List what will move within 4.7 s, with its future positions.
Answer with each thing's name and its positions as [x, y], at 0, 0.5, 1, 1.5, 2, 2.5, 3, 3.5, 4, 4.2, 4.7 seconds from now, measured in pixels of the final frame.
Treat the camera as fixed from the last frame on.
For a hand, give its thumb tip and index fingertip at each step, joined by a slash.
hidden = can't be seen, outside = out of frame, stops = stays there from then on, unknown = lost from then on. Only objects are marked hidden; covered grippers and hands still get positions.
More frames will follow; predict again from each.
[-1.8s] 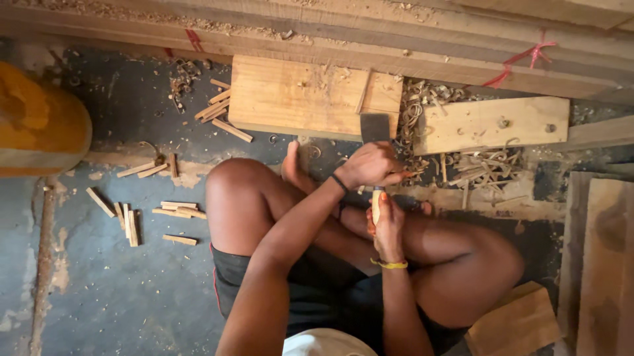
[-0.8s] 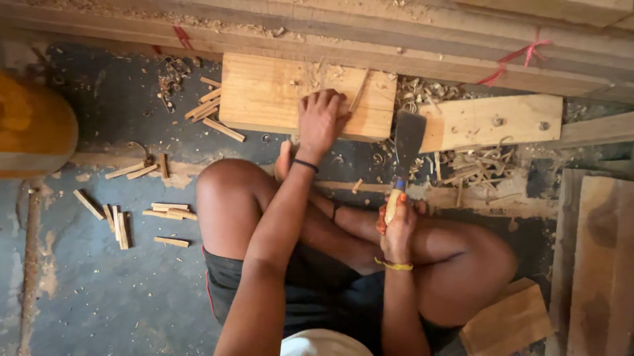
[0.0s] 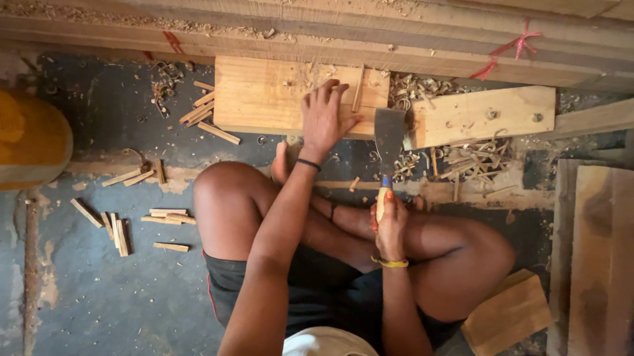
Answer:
wide chisel with wooden handle: [387, 166] [371, 167] [369, 166] [369, 153] [376, 131] [383, 124] [376, 162] [376, 164] [377, 165] [376, 163] [370, 158]
left hand: [362, 117]/[344, 85] [405, 177]/[391, 165] [404, 172]/[379, 162] [400, 160]/[385, 150] [408, 127]/[392, 123] [400, 143]/[390, 137] [405, 167]/[387, 160] [403, 166]/[397, 163] [406, 166]/[399, 162] [405, 164]/[389, 162] [403, 150]/[385, 154]
right hand: [392, 192]/[378, 199] [378, 194]/[367, 202] [374, 192]/[362, 205] [368, 180]/[358, 190] [377, 148]/[367, 167] [392, 152]/[375, 162] [387, 187]/[375, 201] [388, 187]/[376, 201] [389, 187]/[377, 201] [386, 186]/[376, 202] [372, 184]/[364, 199]

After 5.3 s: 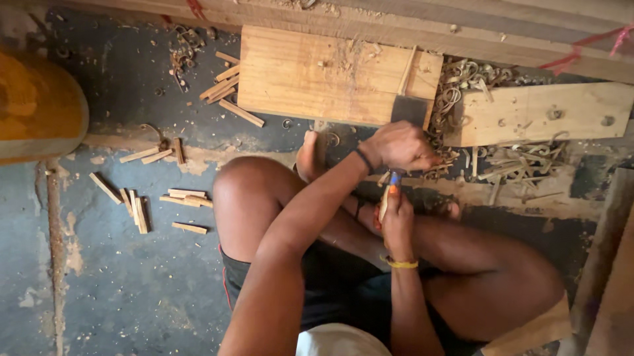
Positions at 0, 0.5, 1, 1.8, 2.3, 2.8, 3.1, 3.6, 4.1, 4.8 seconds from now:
wide chisel with wooden handle: [398, 160] [406, 136] [411, 124] [420, 166] [407, 165] [415, 178] [403, 182] [403, 181] [403, 179] [397, 174]
thin wooden stick: [407, 70] [407, 70] [398, 85] [388, 103] [389, 103] [398, 104] [400, 90] stops
left hand: [433, 166]/[419, 165] [444, 135]/[427, 132] [455, 129]/[432, 122] [380, 123]/[385, 98] [381, 119]/[375, 107] [414, 137]/[407, 92] [436, 195]/[423, 179] [432, 187]/[431, 179] [437, 182]/[420, 177] [432, 167]/[419, 168]
right hand: [394, 190]/[382, 204] [404, 160]/[389, 174] [408, 146]/[392, 164] [421, 194]/[405, 203] [408, 190]/[397, 200] [420, 202]/[406, 212] [411, 207]/[396, 219] [411, 208]/[395, 220] [413, 207]/[395, 217] [400, 199]/[391, 213]

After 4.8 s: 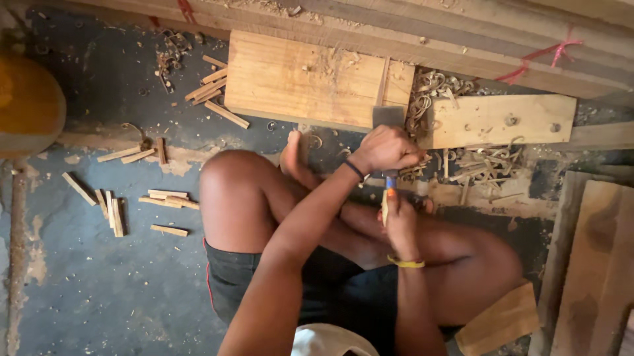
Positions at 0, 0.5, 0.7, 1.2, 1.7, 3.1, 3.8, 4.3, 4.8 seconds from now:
wide chisel with wooden handle: [389, 166] [392, 164] [391, 162] [393, 156] [397, 134] [406, 165] [401, 155] [405, 154] [398, 144]
left hand: [422, 158]/[409, 160] [423, 155]/[415, 154] [422, 157]/[420, 156] [425, 150]/[413, 148] [432, 124]/[415, 125] [438, 166]/[431, 164] [429, 159]/[424, 159] [431, 155]/[419, 150] [429, 148]/[426, 142]
right hand: [392, 191]/[383, 205] [390, 187]/[380, 199] [391, 185]/[380, 199] [391, 180]/[381, 191] [388, 159]/[377, 180] [403, 188]/[392, 203] [398, 180]/[386, 196] [402, 174]/[393, 193] [398, 181]/[395, 197]

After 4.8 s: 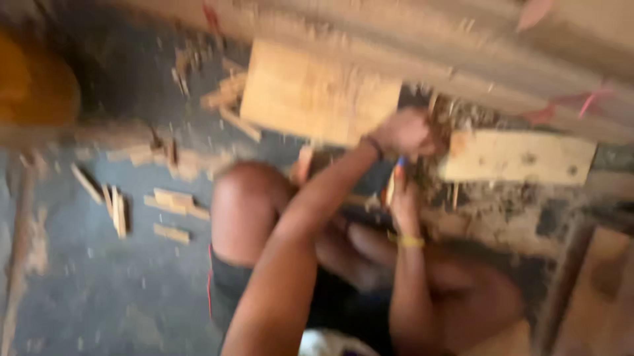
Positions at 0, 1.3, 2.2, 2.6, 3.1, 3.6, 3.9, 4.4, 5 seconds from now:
wide chisel with wooden handle: [405, 146] [447, 170] [412, 175] [408, 174] [409, 173] [408, 172] [408, 172] [405, 166] [407, 159]
thin wooden stick: hidden [405, 92] [416, 81] stops
left hand: [437, 153]/[434, 147] [399, 118]/[394, 98] [445, 181]/[452, 144] [447, 178]/[437, 169] [445, 177]/[432, 174] [445, 175]/[432, 173] [445, 173]/[431, 172] [440, 170]/[424, 166] [436, 161]/[436, 159]
right hand: [403, 184]/[399, 200] [438, 196]/[423, 205] [410, 200]/[399, 206] [413, 200]/[398, 207] [416, 200]/[398, 205] [414, 199]/[397, 204] [414, 198]/[397, 203] [406, 192]/[391, 202] [404, 184]/[390, 196]

